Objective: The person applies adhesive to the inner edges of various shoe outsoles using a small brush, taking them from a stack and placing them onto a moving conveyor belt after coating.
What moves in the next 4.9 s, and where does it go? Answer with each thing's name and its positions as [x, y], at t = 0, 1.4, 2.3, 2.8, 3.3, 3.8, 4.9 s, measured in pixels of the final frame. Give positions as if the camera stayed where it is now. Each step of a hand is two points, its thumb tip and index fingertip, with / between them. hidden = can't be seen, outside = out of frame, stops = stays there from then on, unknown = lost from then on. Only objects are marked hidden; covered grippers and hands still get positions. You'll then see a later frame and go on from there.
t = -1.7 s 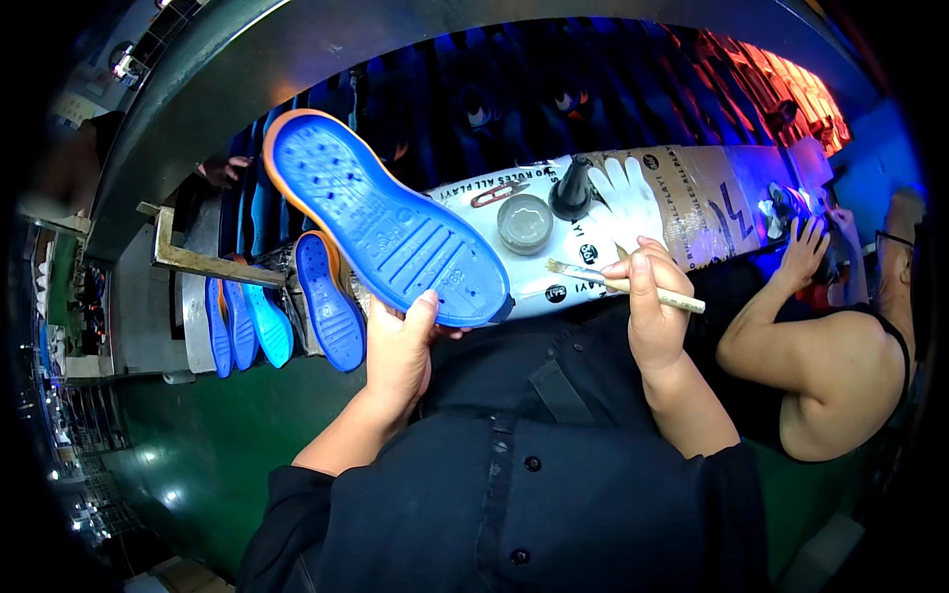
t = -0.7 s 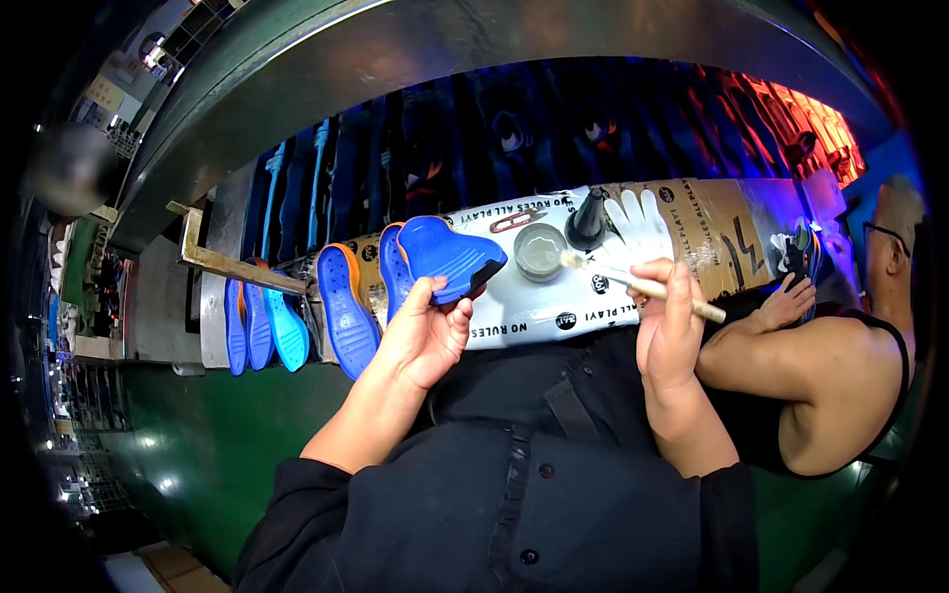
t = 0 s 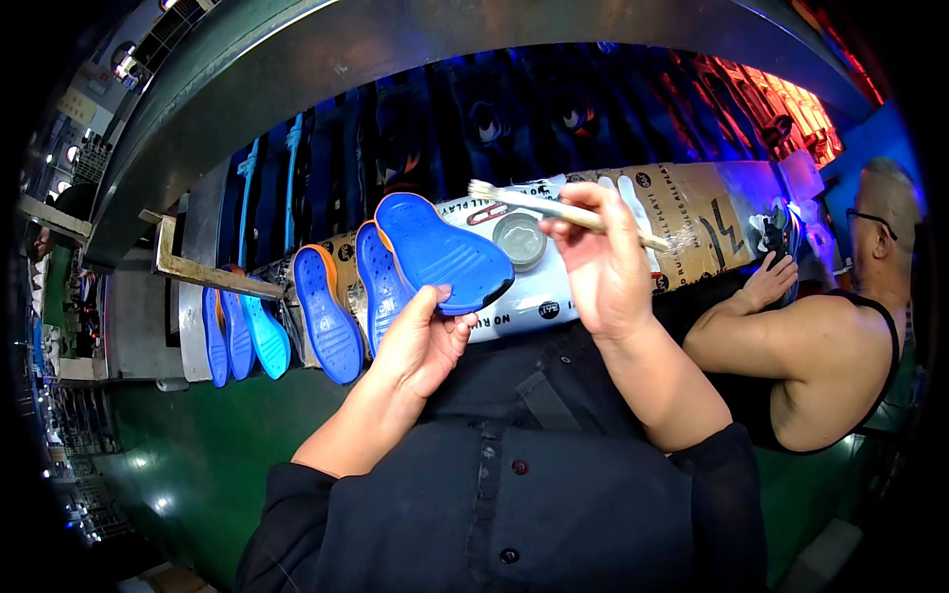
small wooden-handled brush: [568, 213] [666, 289] [607, 276] [548, 319] [549, 317] [534, 320] [560, 318]
blue and orange outsole: [381, 285] [381, 285] [379, 263] [360, 194] [358, 193] [347, 198] [337, 262]
left hand: [448, 283]/[450, 288] [406, 255]/[402, 241] [389, 304]/[397, 286] [439, 294]/[415, 262] [444, 296]/[431, 276] [443, 294]/[428, 277] [436, 289]/[416, 253]
right hand: [619, 193]/[571, 191] [680, 272]/[650, 281] [633, 247]/[601, 273] [532, 311]/[533, 316] [535, 307]/[536, 313] [516, 325]/[523, 319] [543, 308]/[545, 313]

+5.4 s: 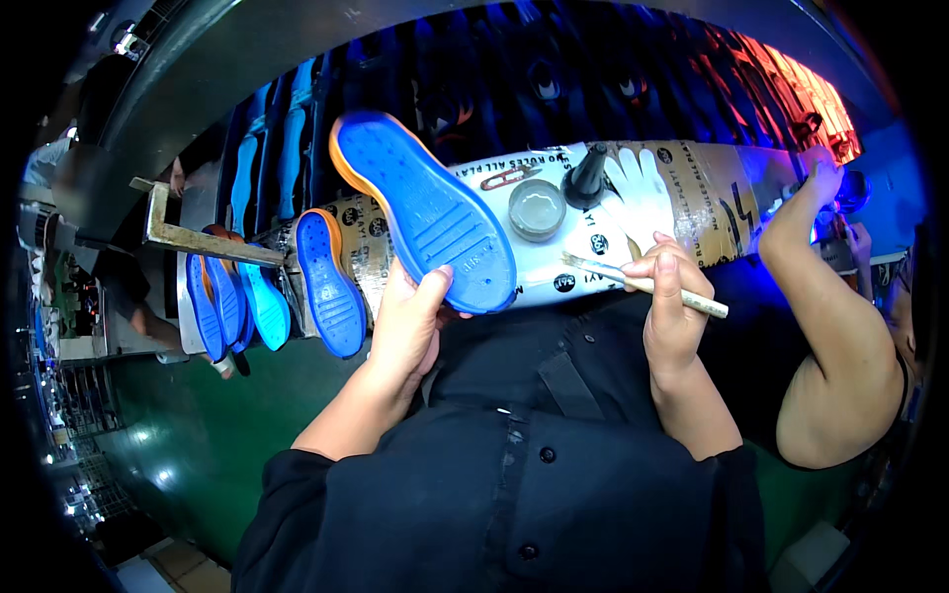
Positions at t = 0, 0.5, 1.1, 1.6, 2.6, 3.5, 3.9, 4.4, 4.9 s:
small wooden-handled brush: [645, 283] [642, 281] [514, 230] [656, 238] [700, 278] [648, 267] [639, 253] [572, 295] [580, 291]
blue and orange outsole: [426, 215] [435, 222] [453, 212] [462, 219] hidden hidden hidden hidden hidden
blue and orange outsole: [329, 285] [329, 285] [329, 285] [329, 285] [329, 285] [332, 280] [301, 249] [355, 162] [358, 153]
left hand: [449, 268]/[446, 241] [443, 247]/[453, 246] [484, 263]/[488, 245] [458, 258]/[466, 252] [494, 44]/[512, 46] [330, 321]/[321, 317] [365, 298]/[348, 275] [439, 275]/[423, 248] [448, 276]/[424, 251]
right hand: [662, 256]/[633, 276] [658, 254]/[630, 271] [495, 237]/[492, 209] [675, 230]/[642, 221] [716, 264]/[686, 269] [669, 247]/[638, 259] [668, 228]/[631, 249] [557, 288]/[555, 292] [562, 285]/[564, 287]

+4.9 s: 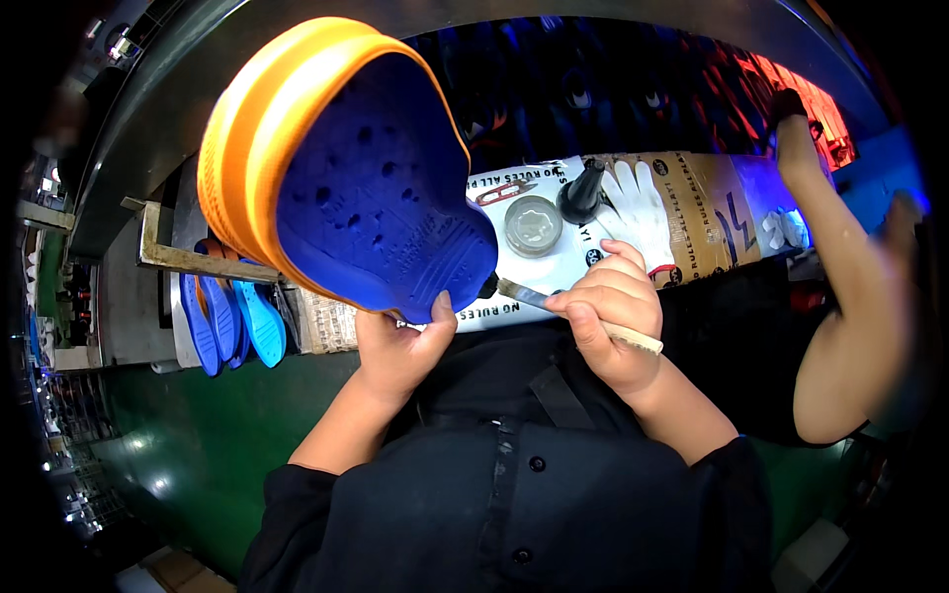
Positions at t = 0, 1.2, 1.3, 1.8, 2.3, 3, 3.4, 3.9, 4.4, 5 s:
small wooden-handled brush: [578, 316] [582, 314] [578, 308] [627, 301] [642, 297] [683, 296] [660, 279] [644, 276] [625, 278] [647, 263]
blue and orange outsole: [353, 178] [339, 198] [343, 194] [381, 153] [398, 141] hidden hidden hidden hidden hidden
light blue outsole: [261, 323] [261, 323] [261, 323] [261, 323] [261, 323] [261, 323] [261, 323] [262, 316] [306, 386] [407, 276]
left hand: [445, 299]/[421, 275] [459, 283]/[460, 259] [460, 284]/[460, 259] [454, 270]/[424, 233] [458, 272]/[426, 223] unknown
right hand: [560, 311]/[562, 311] [565, 313]/[565, 312] [565, 305]/[565, 306] [627, 277]/[611, 294] [644, 276]/[625, 289] [694, 275]/[670, 288] [676, 259]/[648, 274] [668, 252]/[638, 273] [647, 252]/[615, 271] [674, 245]/[649, 257]

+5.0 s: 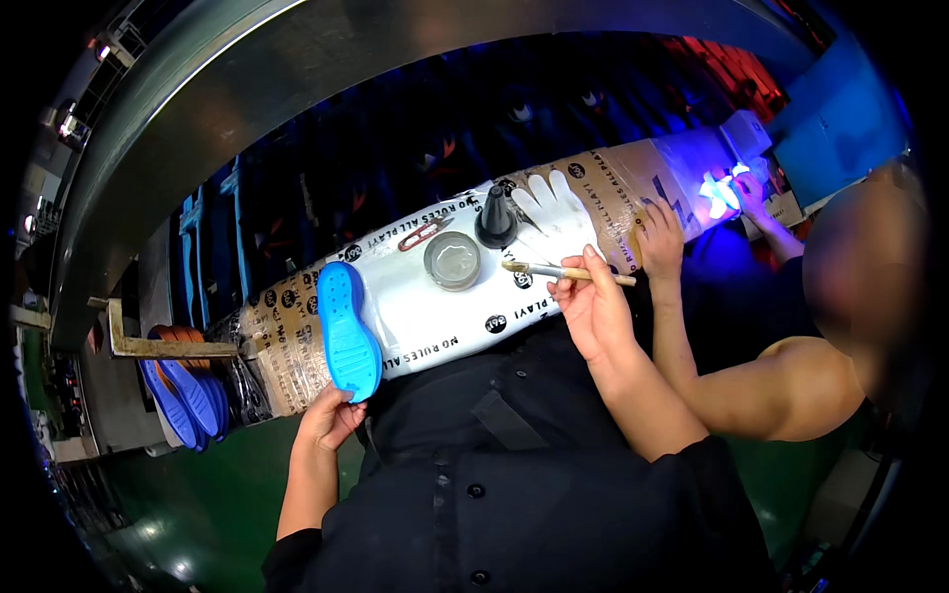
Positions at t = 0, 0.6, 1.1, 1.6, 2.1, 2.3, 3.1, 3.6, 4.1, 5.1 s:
small wooden-handled brush: [569, 273] [541, 270] [529, 265] [501, 258] [518, 252] [536, 266] [508, 325] [503, 322] [511, 326] [505, 339]
light blue outsole: [348, 331] [336, 320] [337, 325] [334, 321] [277, 303] [278, 266] [296, 249] [297, 252] [295, 255] [306, 252]
left hand: [350, 395]/[352, 378] [333, 361]/[344, 361] [341, 369]/[348, 362] [332, 360]/[346, 358] [337, 349]/[331, 330] [359, 331]/[345, 312] [385, 330]/[375, 312] [385, 332]/[374, 315] [387, 326]/[374, 303] [397, 325]/[390, 306]
right hand: [593, 249]/[571, 267] [563, 255]/[536, 256] [530, 254]/[514, 253] [482, 257]/[483, 257] [520, 232]/[504, 242] [548, 243]/[516, 258] [494, 318]/[488, 323] [492, 313]/[485, 319] [507, 314]/[494, 320] [497, 334]/[490, 336]

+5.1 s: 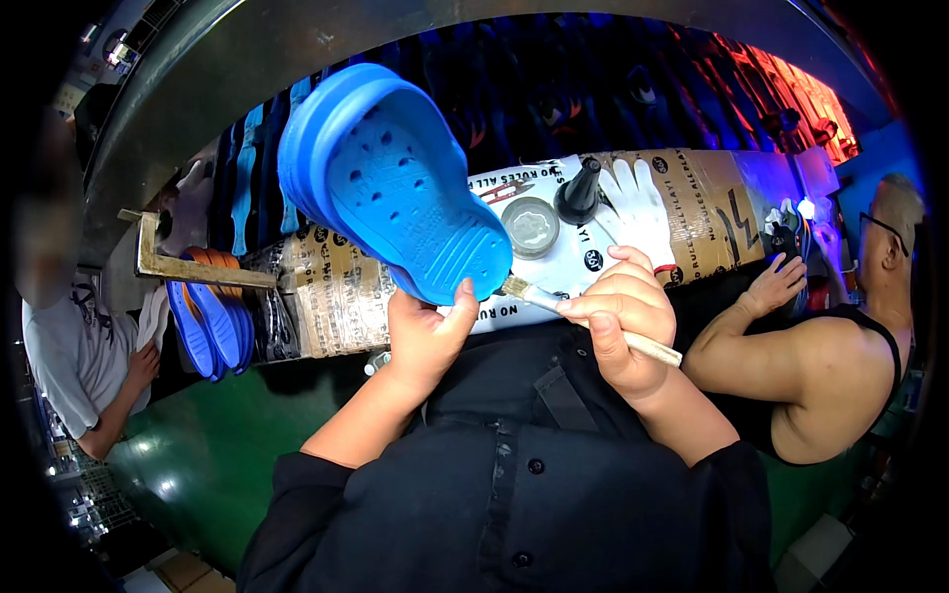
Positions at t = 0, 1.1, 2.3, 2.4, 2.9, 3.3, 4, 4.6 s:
small wooden-handled brush: [593, 320] [583, 323] [657, 298] [658, 299] [709, 318] [701, 300] [654, 288] [633, 275]
light blue outsole: [394, 185] [407, 212] [370, 155] [371, 154] [606, 132] outside stops
left hand: [468, 283]/[463, 262] [480, 292]/[468, 258] [473, 264]/[454, 231] [475, 263]/[456, 229] [738, 249]/[687, 158] unknown
right hand: [588, 314]/[576, 314] [573, 315]/[567, 318] [685, 278]/[644, 291] [684, 278]/[646, 291] [709, 283]/[675, 293] [719, 282]/[691, 291] [654, 268]/[660, 269] [645, 255]/[633, 251]

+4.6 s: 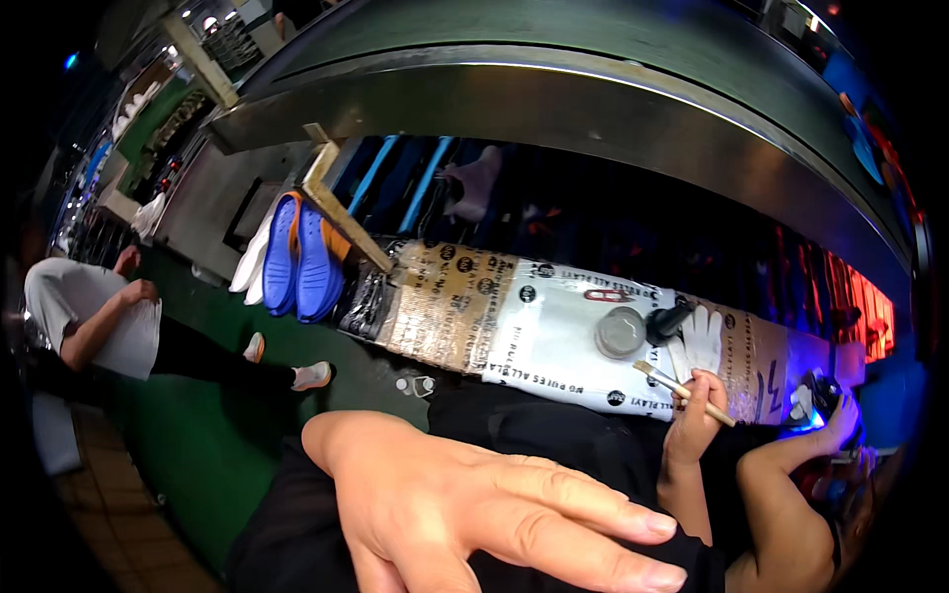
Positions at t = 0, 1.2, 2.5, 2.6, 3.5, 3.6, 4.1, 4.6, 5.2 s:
small wooden-handled brush: [685, 393] [674, 397] [662, 390] [660, 387] [666, 374] [662, 365] [648, 349] [655, 346] [676, 355]
stack of blue and orange outsoles: [319, 264] [329, 315] [469, 319] stops
stack of blue and orange outsoles: [282, 255] [282, 255] [295, 269] [305, 291] [422, 291] stops
blue and orange outsole: hidden hidden hidden hidden [461, 314] [461, 314] [455, 316] [464, 320] [493, 240]
left hand: outside [312, 376]/[315, 367] [300, 328]/[297, 316] [304, 359]/[298, 339] [392, 352]/[386, 329] [422, 360]/[419, 333] [418, 349]/[413, 337] [435, 354]/[452, 343] [524, 334]/[517, 308]
right hand: [699, 381]/[692, 376] [700, 383]/[680, 391] [684, 373]/[666, 382] [683, 372]/[666, 381] [675, 360]/[658, 365] [670, 351]/[654, 358] [642, 334]/[642, 343] [654, 332]/[649, 341] [693, 344]/[672, 345]

